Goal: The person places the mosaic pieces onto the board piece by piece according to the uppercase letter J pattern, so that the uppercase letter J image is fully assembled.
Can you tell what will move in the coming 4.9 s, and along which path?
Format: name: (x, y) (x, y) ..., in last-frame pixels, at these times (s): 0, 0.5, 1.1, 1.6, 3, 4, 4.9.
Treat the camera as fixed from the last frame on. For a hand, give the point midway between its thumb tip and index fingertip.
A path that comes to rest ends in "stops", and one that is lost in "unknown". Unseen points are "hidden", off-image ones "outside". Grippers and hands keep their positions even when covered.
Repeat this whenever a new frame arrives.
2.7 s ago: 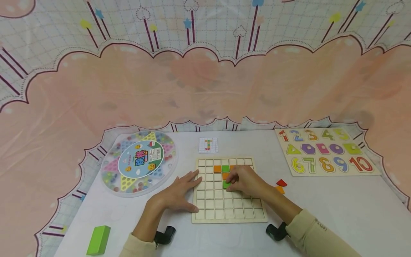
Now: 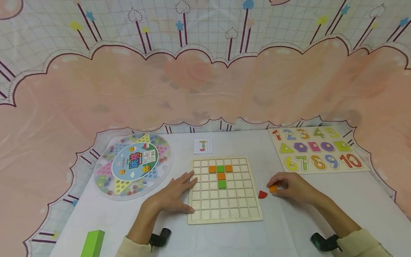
orange square tile: (273, 188) (272, 189) (268, 184) (256, 180) (223, 193) stops
right hand: (265, 190) (264, 190) (262, 186) (249, 182) (217, 195) stops

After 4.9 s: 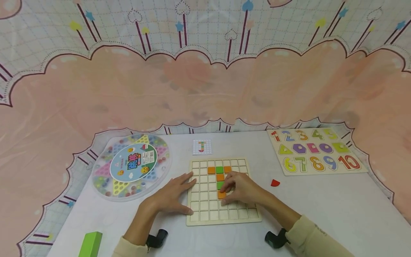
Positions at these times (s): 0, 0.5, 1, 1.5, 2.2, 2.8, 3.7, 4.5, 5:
red quarter-circle tile: (275, 183) (275, 183) (275, 183) (275, 183) (275, 183) (264, 179) (225, 201) (220, 204) (220, 203)
right hand: (216, 198) (238, 174) (265, 177) (266, 183) (266, 185) (256, 180) (219, 203) (215, 205) (217, 206)

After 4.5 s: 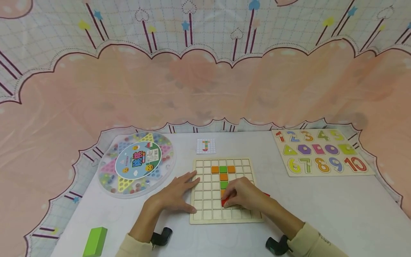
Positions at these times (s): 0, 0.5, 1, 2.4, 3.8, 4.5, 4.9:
red quarter-circle tile: (267, 195) (267, 195) (267, 195) (267, 195) (262, 187) (236, 192) (220, 199)
right hand: (219, 204) (220, 205) (221, 204) (257, 187) (253, 190) (230, 195) (215, 202)

